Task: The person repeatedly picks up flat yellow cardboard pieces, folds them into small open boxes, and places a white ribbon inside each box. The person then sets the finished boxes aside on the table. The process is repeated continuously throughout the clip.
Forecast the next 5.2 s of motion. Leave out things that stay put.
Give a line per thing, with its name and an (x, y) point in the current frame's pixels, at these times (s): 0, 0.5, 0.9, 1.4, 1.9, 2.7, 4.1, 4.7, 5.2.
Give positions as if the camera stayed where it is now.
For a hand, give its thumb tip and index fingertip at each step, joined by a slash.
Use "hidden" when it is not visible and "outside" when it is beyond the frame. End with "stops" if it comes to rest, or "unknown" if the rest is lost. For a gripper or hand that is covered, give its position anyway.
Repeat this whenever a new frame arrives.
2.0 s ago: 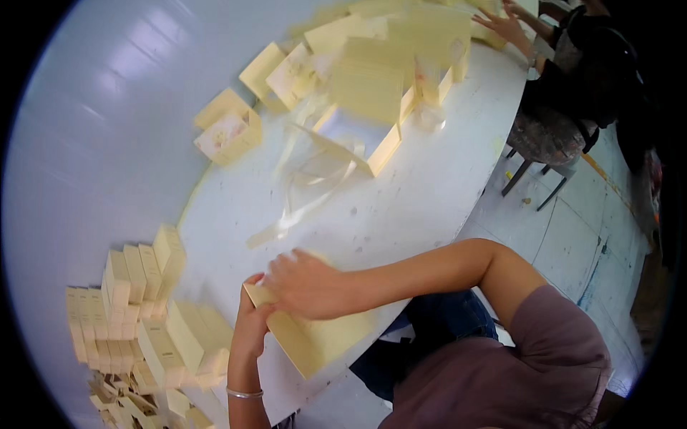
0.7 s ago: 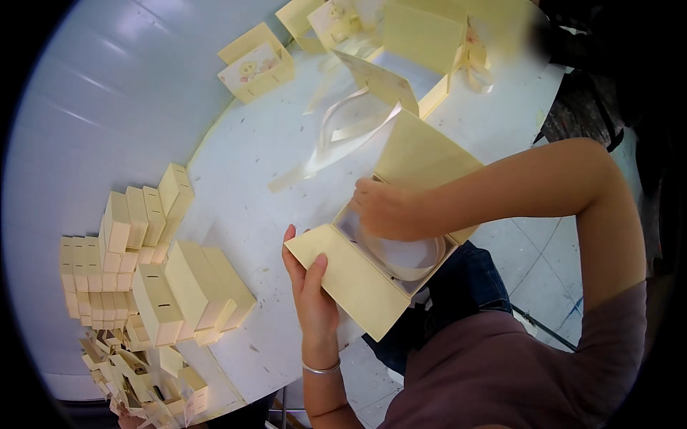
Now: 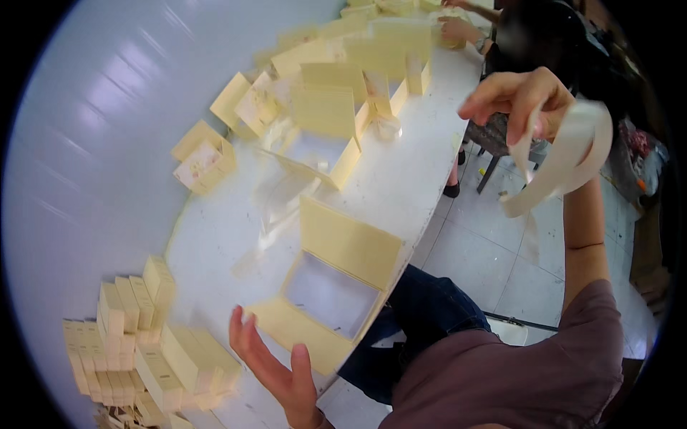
yellow cardboard gift box: (331, 292) (327, 297) (318, 293) (327, 292) (306, 286) (294, 303) (308, 289) (307, 289) (310, 269)
white satin ribbon: (569, 156) (376, 289) (352, 286) (350, 293) (337, 246) (276, 291) (291, 268) (280, 267) (273, 345)
left hand: (303, 344)/(249, 317) (295, 340)/(255, 320) (300, 351)/(271, 326) (311, 327)/(301, 320) (284, 306)/(281, 303) (254, 365)/(238, 360) (334, 354)/(324, 346) (301, 355)/(289, 347) (280, 392)/(279, 392)
right hand: (536, 138)/(514, 145) (316, 288)/(318, 288) (315, 283)/(319, 286) (312, 303)/(311, 304) (448, 183)/(376, 165) (296, 256)/(312, 261) (338, 308)/(339, 309) (319, 327)/(315, 320) (358, 307)/(358, 290)

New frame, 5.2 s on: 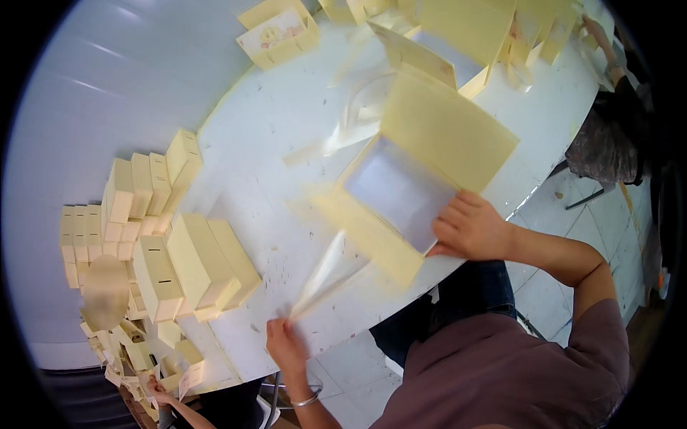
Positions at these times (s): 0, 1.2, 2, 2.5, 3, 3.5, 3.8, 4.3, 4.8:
yellow cardboard gift box: (403, 193) (437, 33) stops
white satin ribbon: (322, 277) (373, 83) stops
yellow cardboard gift box: (200, 263) (220, 247) (354, 205) (343, 252) (340, 242) (380, 225) (403, 211) (408, 209) (411, 212)
white satin ribbon: hidden hidden hidden hidden hidden (383, 223) (383, 223) (408, 215) (442, 88)
left hand: (295, 322)/(294, 321) (245, 272)/(207, 263) (305, 216)/(275, 198) (348, 259)/(307, 212) (295, 246)/(299, 227) (310, 262)/(314, 243) (333, 252)/(338, 231) (337, 232)/(343, 218) (337, 235)/(341, 219)
right hand: (433, 256)/(443, 237) (378, 206)/(357, 169) (404, 225)/(414, 202) (375, 273)/(365, 221) (369, 244)/(355, 194) (378, 142)/(343, 110) (439, 123)/(418, 106) (378, 215)/(390, 224) (477, 15)/(449, 13)

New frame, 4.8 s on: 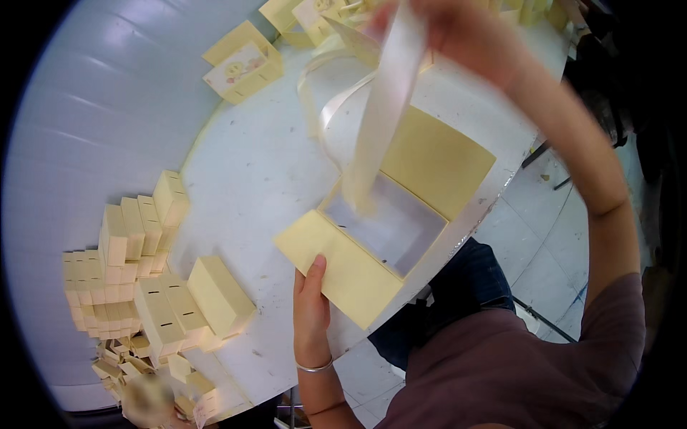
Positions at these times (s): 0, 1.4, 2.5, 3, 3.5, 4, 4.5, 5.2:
yellow cardboard gift box: (386, 223) (384, 221) (381, 227) (381, 219) (390, 197) (380, 210) (394, 217) (404, 191)
white satin ribbon: (386, 102) (431, 230) (425, 232) (411, 226) (465, 133) (412, 187) (429, 241) (416, 261)
left hand: (316, 254)/(320, 238) (294, 258)/(313, 236) (338, 218)/(336, 210) (331, 235)/(327, 228) (275, 335)/(275, 337) (295, 344)/(294, 345) (350, 267)/(345, 242) (340, 236)/(345, 227)
right hand: (410, 21)/(385, 25) (358, 210)/(358, 209) (349, 216)/(348, 217) (347, 213)/(343, 205) outside (397, 176)/(397, 180) (343, 150)/(354, 161) (384, 224)/(392, 221)

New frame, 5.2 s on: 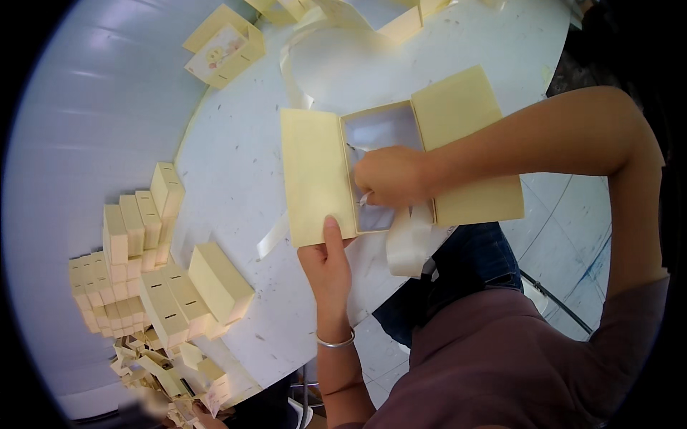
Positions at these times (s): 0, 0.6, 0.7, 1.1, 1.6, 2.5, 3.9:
yellow cardboard gift box: (386, 166) (384, 168) (393, 164) (395, 166) (378, 169) (348, 109) (362, 11)
white satin ribbon: (408, 241) (413, 252) (419, 249) (414, 250) (370, 227) (285, 225) (314, 105)
yellow cardboard gift box: (221, 282) (221, 282) (221, 282) (221, 282) (221, 282) (221, 282) (355, 207)
left hand: (327, 217)/(333, 206) (331, 239)/(334, 209) (338, 242)/(340, 211) (354, 234)/(356, 216) (311, 210)/(307, 200) (275, 277)/(274, 283) (331, 241)/(309, 218)
right hand: (375, 201)/(384, 197) (378, 207)/(381, 209) (382, 205)/(384, 207) (379, 207)/(382, 209) (373, 174)/(366, 150) (396, 142)/(404, 134) (360, 213)/(345, 174)

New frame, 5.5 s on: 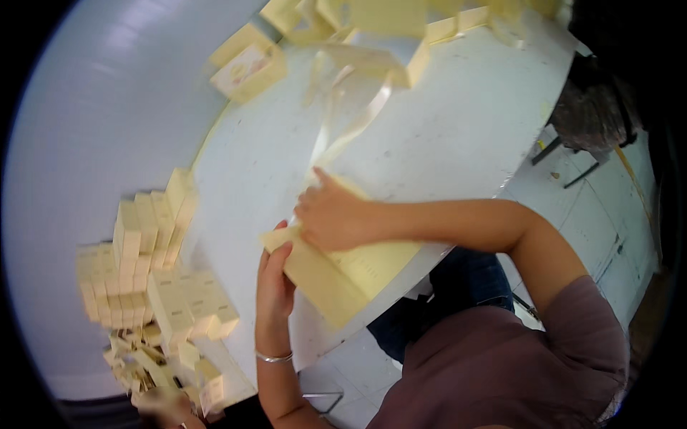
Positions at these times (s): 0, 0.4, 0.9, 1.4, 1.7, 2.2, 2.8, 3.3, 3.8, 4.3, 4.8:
yellow cardboard gift box: (343, 257) (360, 233) (373, 221) (373, 221) (373, 221) (373, 221) (373, 228) (377, 224) stops
white satin ribbon: hidden (361, 231) (376, 227) (345, 39) (433, 210) (456, 141) (447, 151) (448, 152) (447, 155) (384, 172) (432, 120)
left hand: (285, 247)/(285, 226) (288, 256)/(292, 235) (288, 249)/(241, 225) (293, 180)/(309, 184) (316, 187)/(323, 199) (271, 259)/(258, 242) (336, 261)/(326, 247) (336, 257)/(327, 247) (341, 249)/(334, 243) (295, 274)/(294, 279) (276, 309)/(270, 308)
right hand: (313, 233)/(309, 213) (388, 130)/(376, 124) (370, 223)/(379, 210) (393, 3)/(387, 5) (341, 185)/(308, 170) (361, 198)/(357, 204) (357, 215)/(359, 219) (351, 220)/(357, 222) (344, 230)/(346, 227) (455, 129)/(383, 122) (524, 19)/(501, 21)

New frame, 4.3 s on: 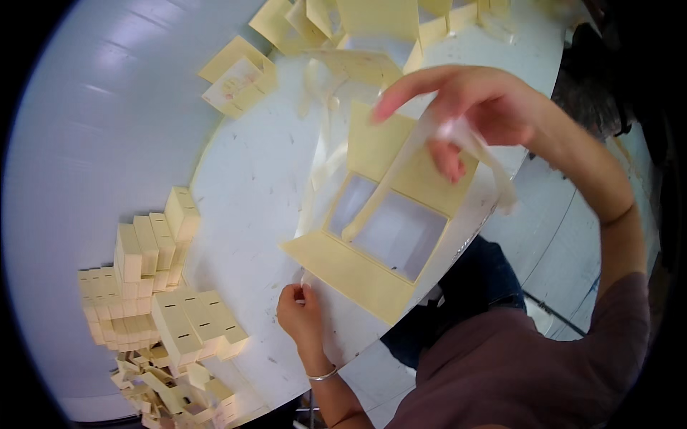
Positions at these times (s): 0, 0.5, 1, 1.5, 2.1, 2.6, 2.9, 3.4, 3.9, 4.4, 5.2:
yellow cardboard gift box: (386, 227) (386, 227) (386, 227) (386, 227) (371, 234) (373, 234) (377, 226) (402, 203) (363, 88) (345, 76) (345, 76)
white satin ribbon: (392, 177) (437, 121) (353, 209) (363, 226) (379, 186) (377, 180) (361, 200) (333, 280) (325, 188) stops
yellow cardboard gift box: (176, 327) (176, 327) (176, 327) (176, 327) (176, 327) (176, 327) (176, 327) (176, 327) (176, 327) (176, 327) (210, 311)
left hand: (305, 285)/(305, 290) (287, 321)/(280, 320) (351, 324)/(345, 292) (347, 255)/(343, 253) (380, 300)/(368, 290) (388, 297)/(373, 283) (352, 298)/(346, 290) (296, 339)/(295, 343) (292, 282)/(280, 270) (189, 340)/(163, 350) (202, 351)/(226, 309)
right hand: (467, 129)/(392, 125) (525, 13)/(502, 16) (385, 226)/(391, 223) (389, 228)/(393, 211) (413, 253)/(414, 258) (408, 255)/(407, 259) (407, 268)/(398, 264) (430, 265)/(435, 242) (394, 128)/(407, 113) (418, 134)/(400, 102) (425, 200)/(419, 152)

